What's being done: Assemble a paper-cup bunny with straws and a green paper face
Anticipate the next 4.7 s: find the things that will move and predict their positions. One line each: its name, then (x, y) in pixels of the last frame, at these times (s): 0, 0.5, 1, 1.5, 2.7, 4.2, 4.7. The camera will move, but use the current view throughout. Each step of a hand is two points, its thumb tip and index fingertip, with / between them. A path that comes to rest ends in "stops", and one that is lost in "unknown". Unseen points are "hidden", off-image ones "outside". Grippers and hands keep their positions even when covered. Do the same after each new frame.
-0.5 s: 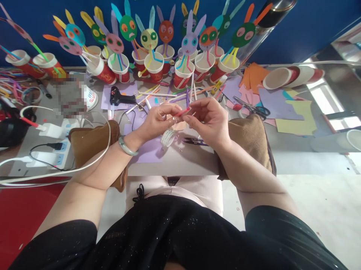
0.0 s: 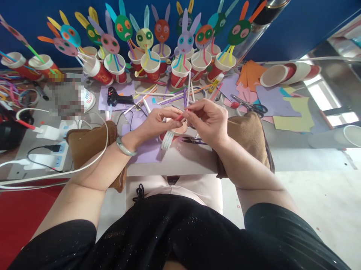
red paper cup: (177, 130) (178, 134) (175, 134) (169, 125) (167, 130) (170, 131) (170, 133)
bundle of pink and red straws: (180, 119) (181, 118) (172, 105) (170, 103) (172, 107) (175, 111) (176, 115)
roll of clear tape: (168, 140) (170, 141) (166, 129) (183, 121) (194, 115) (190, 108) (192, 111)
left hand: (187, 124)/(184, 123) (188, 126)/(184, 129) (180, 108)/(175, 115) (177, 103)/(173, 110) (182, 108)/(174, 114) (184, 114)/(180, 117) (183, 119)/(181, 123)
right hand: (181, 111)/(185, 113) (180, 112)/(185, 110) (160, 147)/(172, 137) (177, 130)/(188, 125) (174, 115)/(186, 116) (181, 109)/(179, 105) (179, 117)/(177, 112)

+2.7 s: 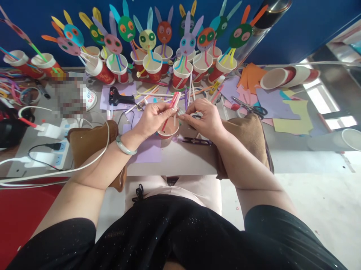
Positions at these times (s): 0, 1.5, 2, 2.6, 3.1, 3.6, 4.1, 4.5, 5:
red paper cup: (168, 130) (171, 131) (171, 134) (169, 136) (168, 137) (178, 129) (176, 128) (179, 127) (181, 129)
bundle of pink and red straws: (173, 107) (177, 112) (178, 116) (174, 118) (175, 119) (176, 115) (177, 115) (175, 113) (178, 117)
roll of clear tape: (195, 116) (192, 109) (193, 112) (190, 109) (191, 112) (188, 105) (188, 105) (185, 108) (194, 109)
left hand: (183, 109)/(176, 114) (186, 114)/(181, 117) (185, 120)/(182, 124) (180, 107)/(178, 120) (180, 109)/(179, 124) (180, 108)/(174, 110) (182, 111)/(173, 111) (179, 105)/(173, 109) (180, 107)/(175, 111)
right hand: (175, 115)/(187, 117) (182, 110)/(180, 106) (181, 117)/(178, 113) (182, 114)/(178, 107) (180, 115)/(178, 109) (177, 117)/(178, 111) (176, 121)/(176, 110) (176, 122)/(182, 107) (180, 118)/(186, 112)

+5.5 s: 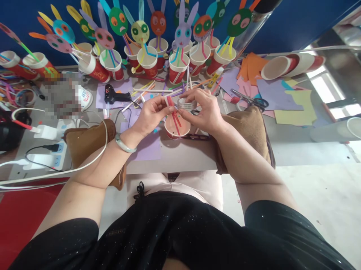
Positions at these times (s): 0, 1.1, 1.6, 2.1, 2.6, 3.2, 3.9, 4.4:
red paper cup: (177, 126) (169, 130) (172, 131) (173, 132) (176, 135) stops
bundle of pink and red straws: (174, 113) (167, 111) (169, 114) (171, 116) (175, 115) (176, 114) (184, 123) (186, 122)
roll of clear tape: (187, 103) (175, 97) (173, 92) (172, 94) (172, 93) (174, 93) (182, 101) (184, 101)
small dark thread snips: (197, 137) (190, 126) (184, 103) (178, 107) (175, 109) (175, 106) (191, 94) (197, 93)
left hand: (178, 107)/(170, 107) (168, 101)/(163, 103) (166, 101)/(164, 104) (165, 103)/(162, 105) (167, 103)/(164, 106) (169, 106)/(163, 106) (175, 114)/(174, 116) (175, 114)/(173, 116)
right hand: (175, 112)/(183, 106) (195, 128)/(194, 127) (182, 107)/(191, 110) (182, 100)/(184, 117) (177, 101)/(186, 117) (171, 108)/(188, 116) (178, 99)/(190, 107) (184, 100)/(195, 104)

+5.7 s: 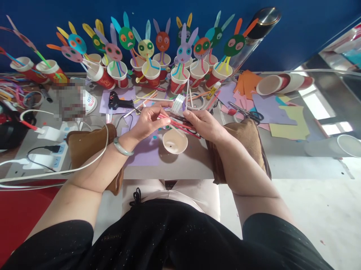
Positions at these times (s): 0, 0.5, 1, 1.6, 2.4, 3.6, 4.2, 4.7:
bundle of pink and red straws: (177, 124) (175, 123) (176, 123) (175, 120) (178, 119) (184, 142) (182, 140) (180, 138)
roll of clear tape: (178, 103) (179, 105) (177, 102) (179, 101) (170, 94) (186, 120) (185, 119) (181, 119)
small dark thread snips: (179, 117) (176, 117) (177, 117) (186, 127) (196, 132) stops
left hand: (171, 121)/(168, 122) (174, 122)/(168, 123) (175, 120)/(168, 121) (177, 125)/(171, 119) (167, 108)/(165, 111) (178, 136)/(178, 133) (176, 129)/(174, 129) (175, 124)/(171, 127)
right hand: (182, 110)/(190, 126) (178, 114)/(188, 126) (180, 115)/(191, 123) (174, 126)/(173, 120) (189, 109)/(195, 113) (188, 117)/(186, 117) (191, 115)/(185, 113) (186, 122)/(180, 115)

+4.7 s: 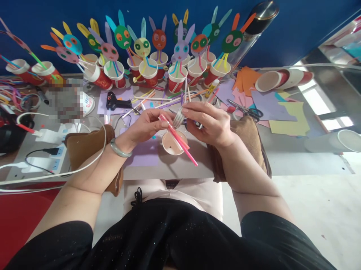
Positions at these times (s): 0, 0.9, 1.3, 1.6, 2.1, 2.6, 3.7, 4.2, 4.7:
red paper cup: (174, 143) (174, 143) (174, 143) (174, 143) (174, 143) (174, 143) (183, 143) (180, 138) (180, 138)
bundle of pink and red straws: (178, 138) (176, 122) (177, 124) (175, 123) (177, 116) (172, 117) (175, 116) (171, 114) (167, 120)
left hand: (172, 123)/(169, 126) (172, 110)/(166, 115) (174, 116)/(170, 118) (168, 112)/(168, 112) (175, 120)/(170, 118) (179, 121)/(173, 121) (182, 130)/(176, 124) (174, 117)/(169, 119) (173, 112)/(170, 115)
right hand: (184, 121)/(178, 114) (184, 105)/(189, 113) (172, 128)/(182, 130) (172, 127)/(181, 128) (173, 124)/(177, 123) (168, 125)/(176, 124) (178, 121)/(176, 122) (172, 124)/(175, 126) (174, 117)/(183, 117)

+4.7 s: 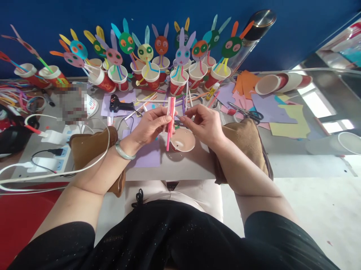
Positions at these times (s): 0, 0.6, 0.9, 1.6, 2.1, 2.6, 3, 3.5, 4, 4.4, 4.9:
red paper cup: (182, 140) (182, 120) (176, 153) (178, 121) (183, 125) (189, 127) (182, 130) (181, 125) (168, 134) stops
bundle of pink and red straws: (170, 122) (157, 111) (155, 110) (156, 110) (156, 110) (157, 111) (157, 111) (158, 111) (161, 108) (178, 112) (185, 114)
left hand: (175, 115)/(172, 117) (161, 106)/(161, 103) (158, 101)/(160, 101) (159, 100)/(162, 95) (158, 102)/(159, 100) (160, 105)/(159, 104) (160, 105)/(160, 103) (161, 106)/(159, 104) (166, 103)/(165, 98) (180, 122)/(175, 107) (181, 122)/(177, 123)
right hand: (176, 119)/(185, 119) (188, 114)/(186, 113) (179, 141)/(175, 142) (187, 120)/(182, 115) (190, 120)/(185, 116) (195, 122)/(190, 119) (188, 127)/(184, 124) (188, 121)/(183, 117) (169, 123)/(172, 123) (180, 120)/(178, 117) (182, 118)/(184, 117)

